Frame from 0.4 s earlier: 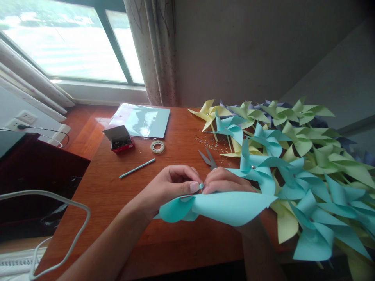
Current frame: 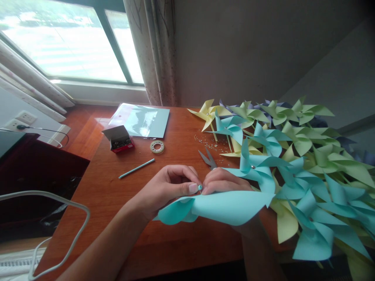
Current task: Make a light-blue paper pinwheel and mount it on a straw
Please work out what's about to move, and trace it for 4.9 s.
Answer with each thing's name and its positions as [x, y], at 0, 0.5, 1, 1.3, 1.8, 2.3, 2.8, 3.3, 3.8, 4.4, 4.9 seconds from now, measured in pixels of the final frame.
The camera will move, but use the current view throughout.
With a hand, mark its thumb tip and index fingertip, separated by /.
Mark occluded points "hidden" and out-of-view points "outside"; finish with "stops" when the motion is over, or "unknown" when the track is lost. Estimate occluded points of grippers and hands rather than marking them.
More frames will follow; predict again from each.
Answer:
light-blue paper pinwheel: [205, 207] [202, 208] [202, 209] [201, 209] [201, 208] [204, 209] [201, 204] [200, 199] [204, 215] [203, 200] [202, 182]
light-blue straw: [200, 188] [198, 189] [197, 190] [197, 191] [197, 190] [198, 191] [199, 192] [199, 188] [198, 194] [200, 188] [195, 194]
left hand: [200, 190]/[199, 189] [200, 191]/[198, 191] [199, 193]/[197, 194] [199, 196]/[196, 196] [199, 193]/[197, 194] [199, 193]/[199, 192] [199, 195]/[200, 195] [199, 193]/[199, 191] [200, 196]/[201, 196] [199, 190]/[200, 190] [203, 187]/[206, 181]
right hand: [204, 197]/[202, 201] [203, 197]/[200, 202] [202, 194]/[200, 203] [199, 197]/[200, 201] [202, 193]/[198, 200] [211, 196]/[200, 196] [200, 197]/[203, 200] [197, 196]/[202, 196] [215, 200]/[200, 200] [202, 195]/[205, 194] [206, 182]/[204, 174]

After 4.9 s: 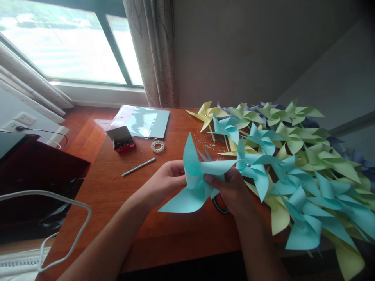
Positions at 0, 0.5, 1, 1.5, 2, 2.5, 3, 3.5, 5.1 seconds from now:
light-blue paper pinwheel: [200, 177] [208, 170] [209, 170] [209, 170] [209, 170] [208, 165] [203, 157] [179, 141] [188, 138]
light-blue straw: [194, 188] [189, 194] [185, 199] [185, 201] [185, 202] [183, 199] hidden hidden [200, 157]
left hand: [202, 181]/[204, 177] [200, 175]/[202, 176] [201, 184]/[204, 179] [203, 185]/[206, 179] [203, 186]/[205, 179] [202, 181]/[204, 177] [196, 173]/[199, 171] [188, 161]/[185, 154] [181, 158]/[185, 150]
right hand: [204, 177]/[202, 171] [211, 167]/[208, 166] [212, 167]/[209, 161] [211, 167]/[209, 160] [210, 168]/[208, 163] [218, 164]/[215, 165] [227, 157]/[220, 155] [212, 162]/[204, 171] [200, 168]/[198, 170]

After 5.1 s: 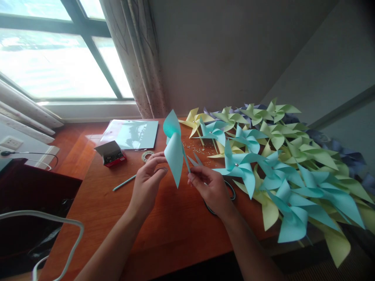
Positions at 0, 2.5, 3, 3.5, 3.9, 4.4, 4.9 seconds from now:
light-blue paper pinwheel: [174, 147] hidden hidden [186, 154] [187, 140] [181, 134] [314, 182]
light-blue straw: [187, 164] hidden hidden hidden [207, 168] [217, 160] outside

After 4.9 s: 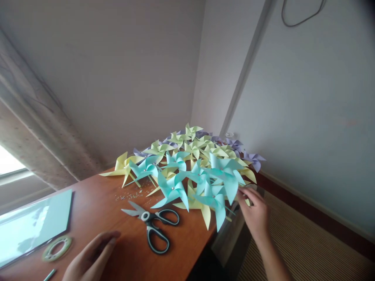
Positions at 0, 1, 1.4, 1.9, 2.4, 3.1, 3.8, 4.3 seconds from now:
light-blue square paper sheet: [34, 224] [34, 224] [34, 224] [34, 224] [34, 224] [34, 224] [29, 224] [24, 227]
plastic packet of coloured paper: [30, 226] [30, 226] [30, 226] [30, 226] [30, 226] [30, 226] outside outside
right hand: [236, 192]/[234, 191] [220, 178]/[215, 176] [139, 253]/[128, 255] [102, 244]/[89, 251] [109, 246]/[95, 250] [98, 266]/[86, 274] [92, 279]/outside outside

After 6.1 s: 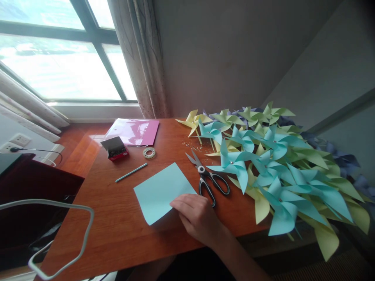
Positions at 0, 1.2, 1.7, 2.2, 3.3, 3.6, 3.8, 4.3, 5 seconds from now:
wooden desk drawer: hidden hidden hidden [154, 270] [153, 265] [154, 265] [155, 265] [171, 271] hidden

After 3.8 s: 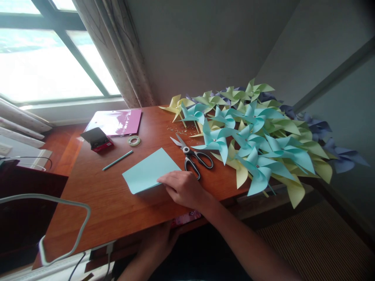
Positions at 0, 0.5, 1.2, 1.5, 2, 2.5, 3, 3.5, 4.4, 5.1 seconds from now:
light-blue square paper sheet: [151, 172] [151, 173] [152, 170] [150, 169] [152, 174] [151, 177] [149, 175] [146, 177] [155, 180] [156, 181]
left hand: [176, 226]/[175, 216] [143, 232]/[155, 226] [143, 195]/[149, 187] [145, 193]/[147, 191] [144, 191]/[142, 180] [142, 192]/[139, 176] [166, 200]/[163, 179] [167, 199]/[163, 179] [151, 166]/[153, 169] [150, 166]/[153, 170]
right hand: [166, 184]/[156, 184] [166, 186]/[156, 188] [161, 187]/[156, 187] [160, 189]/[160, 191] [168, 181]/[163, 182] [168, 175]/[162, 175] [163, 165]/[158, 162] [155, 167]/[153, 165] [157, 164]/[154, 161] [156, 164]/[156, 168]

